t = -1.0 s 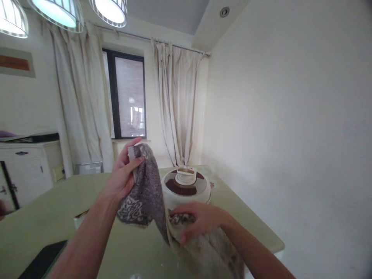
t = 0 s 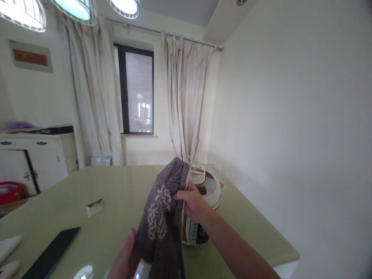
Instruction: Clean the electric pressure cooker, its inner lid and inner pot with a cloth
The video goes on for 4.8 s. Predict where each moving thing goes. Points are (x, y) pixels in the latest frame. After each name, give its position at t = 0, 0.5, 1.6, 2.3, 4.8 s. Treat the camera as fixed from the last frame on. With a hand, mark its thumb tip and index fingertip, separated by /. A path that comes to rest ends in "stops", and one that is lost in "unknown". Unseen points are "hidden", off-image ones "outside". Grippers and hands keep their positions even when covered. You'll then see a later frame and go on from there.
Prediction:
gray patterned cloth: (164, 213) (144, 224) (189, 229) (222, 204) hidden
right hand: (173, 198)/(170, 178) (180, 196)/(178, 183) (226, 180)/(221, 189) (233, 190)/(238, 177) unknown

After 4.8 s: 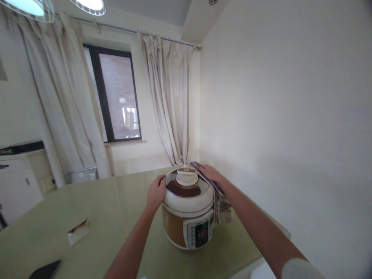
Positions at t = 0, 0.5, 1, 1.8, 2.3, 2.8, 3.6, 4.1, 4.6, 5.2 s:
gray patterned cloth: hidden (210, 187) (219, 193) (220, 194) (209, 181) (221, 195) (220, 197) (214, 179) (188, 161) (199, 166)

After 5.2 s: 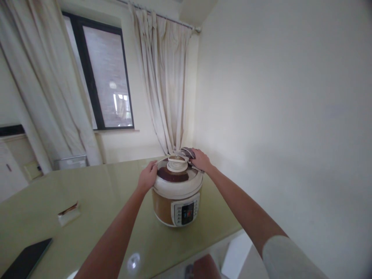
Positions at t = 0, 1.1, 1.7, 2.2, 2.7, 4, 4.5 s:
gray patterned cloth: (189, 156) (193, 163) (191, 171) (177, 168) (178, 176) (196, 171) (195, 168)
right hand: (190, 159)/(189, 151) (189, 163)/(192, 156) (187, 177)/(189, 170) (153, 180)/(156, 171) (175, 183)/(175, 171) (190, 163)/(191, 159) (193, 165)/(193, 160)

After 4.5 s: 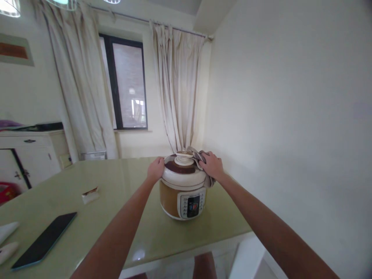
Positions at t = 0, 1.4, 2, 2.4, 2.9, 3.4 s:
gray patterned cloth: (202, 165) (199, 171) (200, 173) (179, 167) (178, 166) (208, 166)
right hand: (200, 162)/(200, 158) (198, 169)/(199, 162) (193, 169)/(196, 164) (163, 163)/(163, 161) (161, 172)/(162, 165) (201, 158)/(202, 156)

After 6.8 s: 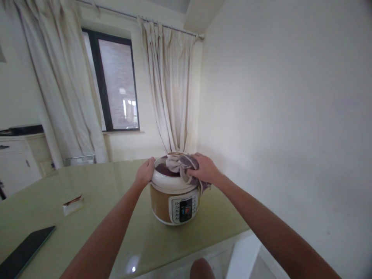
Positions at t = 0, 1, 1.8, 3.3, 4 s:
gray patterned cloth: (186, 166) (199, 169) (203, 180) (199, 163) (201, 173)
right hand: (186, 171)/(187, 162) (187, 161)/(189, 156) (186, 170)/(189, 164) (189, 153)/(192, 151) (187, 159)/(192, 155)

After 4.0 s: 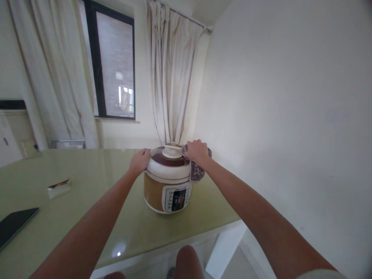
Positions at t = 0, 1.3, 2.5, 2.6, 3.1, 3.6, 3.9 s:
gray patterned cloth: (196, 166) (195, 158) (200, 162) (201, 165) (180, 167) (168, 175) (186, 173)
right hand: (184, 151)/(189, 147) (186, 147)/(189, 145) (189, 150)/(189, 148) (188, 153)/(188, 151) (164, 164)/(165, 155) (158, 195)/(153, 191) (187, 186)/(181, 179)

